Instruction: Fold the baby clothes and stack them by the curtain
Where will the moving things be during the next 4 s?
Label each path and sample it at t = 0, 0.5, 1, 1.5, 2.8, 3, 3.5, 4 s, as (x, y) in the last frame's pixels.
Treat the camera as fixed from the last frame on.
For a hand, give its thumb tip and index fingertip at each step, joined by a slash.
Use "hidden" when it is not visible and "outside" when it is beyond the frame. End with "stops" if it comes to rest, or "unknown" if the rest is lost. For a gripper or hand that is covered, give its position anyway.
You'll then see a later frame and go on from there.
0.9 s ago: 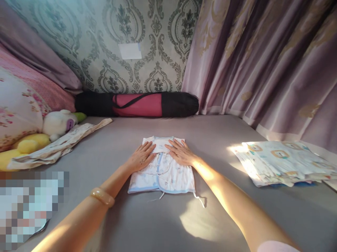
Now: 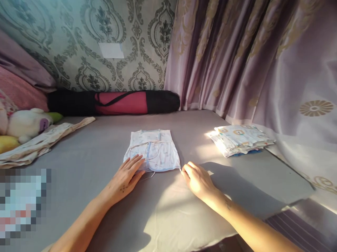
white baby top with blue trim: (152, 150) (152, 150) (152, 150) (152, 150) (152, 148) (152, 148) (152, 146) (153, 162)
left hand: (143, 173)/(146, 159) (140, 171)/(143, 164) (135, 167)/(138, 166) (137, 164)/(138, 153) (127, 169)/(132, 170) (129, 168)/(136, 164) (126, 164)/(141, 162) (125, 182)/(131, 179)
right hand: (185, 170)/(185, 176) (166, 173)/(166, 178) (177, 161)/(172, 164) (156, 161)/(150, 151) (180, 163)/(171, 163) (177, 162)/(172, 163) (183, 159)/(168, 159) (188, 174)/(173, 180)

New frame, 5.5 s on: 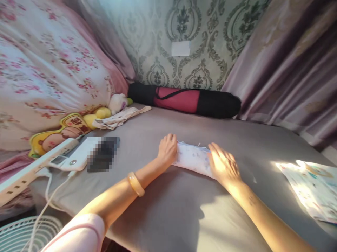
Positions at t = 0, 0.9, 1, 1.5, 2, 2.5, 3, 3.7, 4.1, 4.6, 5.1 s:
left hand: (176, 144)/(176, 142) (136, 157)/(136, 147) (127, 156)/(122, 146) (111, 160)/(103, 158) (174, 160)/(179, 156) (190, 156)/(189, 148) (187, 159)/(185, 146) (179, 153)/(181, 147) (176, 151)/(179, 145) (171, 147)/(175, 143) (165, 139)/(168, 136)
right hand: (210, 154)/(206, 145) (192, 161)/(188, 151) (192, 161)/(188, 151) (192, 161)/(188, 151) (192, 161)/(188, 151) (194, 161)/(193, 150) (203, 162)/(201, 151) (208, 162)/(204, 151) (205, 162)/(198, 152) (188, 159)/(184, 149) (170, 153)/(168, 143)

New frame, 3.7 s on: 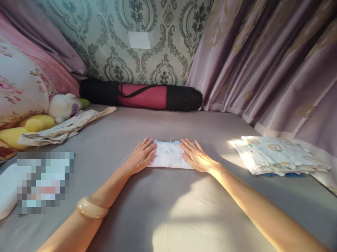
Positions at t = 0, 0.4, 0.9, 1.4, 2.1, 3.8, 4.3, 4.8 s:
white baby top with blue trim: (170, 155) (170, 155) (170, 155) (170, 155) (170, 155) (171, 153) (171, 147) (173, 157)
left hand: (154, 152)/(157, 145) (151, 151)/(154, 144) (145, 148)/(150, 143) (137, 141)/(141, 137) (161, 155)/(160, 145) (157, 141)/(156, 140) (150, 140)/(155, 140) unknown
right hand: (183, 155)/(179, 144) (180, 155)/(174, 147) (165, 157)/(159, 147) (145, 155)/(142, 145) (167, 155)/(165, 145) (186, 142)/(182, 142) (193, 146)/(185, 147) (189, 159)/(185, 162)

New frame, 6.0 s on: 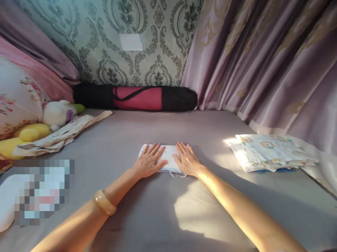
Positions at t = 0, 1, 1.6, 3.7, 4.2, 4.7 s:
white baby top with blue trim: (168, 158) (168, 158) (168, 158) (162, 158) (238, 150) (283, 146)
left hand: (166, 160)/(165, 147) (142, 145)/(145, 140) (138, 143)/(142, 140) (153, 148)/(147, 151) (229, 142)/(221, 138) (272, 141)/(266, 137)
right hand: (174, 155)/(175, 144) (166, 155)/(161, 145) (149, 156)/(144, 147) (189, 159)/(191, 159) (274, 155)/(267, 146) (317, 147)/(308, 141)

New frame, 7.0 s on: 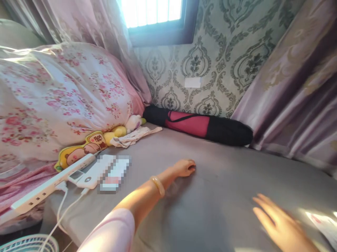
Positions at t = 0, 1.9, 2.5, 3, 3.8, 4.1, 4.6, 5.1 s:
cream printed long-sleeve baby shirt: (133, 137) (190, 178) (215, 191) (211, 195) (220, 187) (221, 187) (219, 187) (208, 174)
left hand: (194, 169)/(196, 168) (212, 175)/(215, 179) (201, 178)/(209, 172) (204, 174)/(209, 175) (204, 170)/(202, 171) (203, 171)/(200, 169) (202, 166)/(201, 169) (194, 152)/(194, 151)

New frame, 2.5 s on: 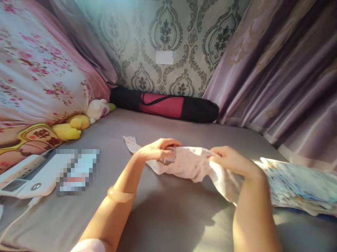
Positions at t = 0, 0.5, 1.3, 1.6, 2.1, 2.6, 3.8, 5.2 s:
cream printed long-sleeve baby shirt: (187, 163) (184, 167) (191, 159) (192, 159) (191, 159) (182, 150) (199, 135) (181, 148)
left hand: (175, 155)/(182, 148) (178, 151)/(183, 151) (178, 147)/(177, 148) (177, 149)/(176, 147) (176, 144)/(175, 147) (168, 131)/(168, 131) (176, 105)/(172, 106) (141, 94)/(151, 87)
right hand: (208, 158)/(213, 163) (190, 152)/(184, 146) (205, 143)/(204, 146) (205, 145)/(205, 148) (205, 150)/(202, 149) (204, 140)/(201, 140) (246, 128)/(236, 130) (282, 121)/(259, 119)

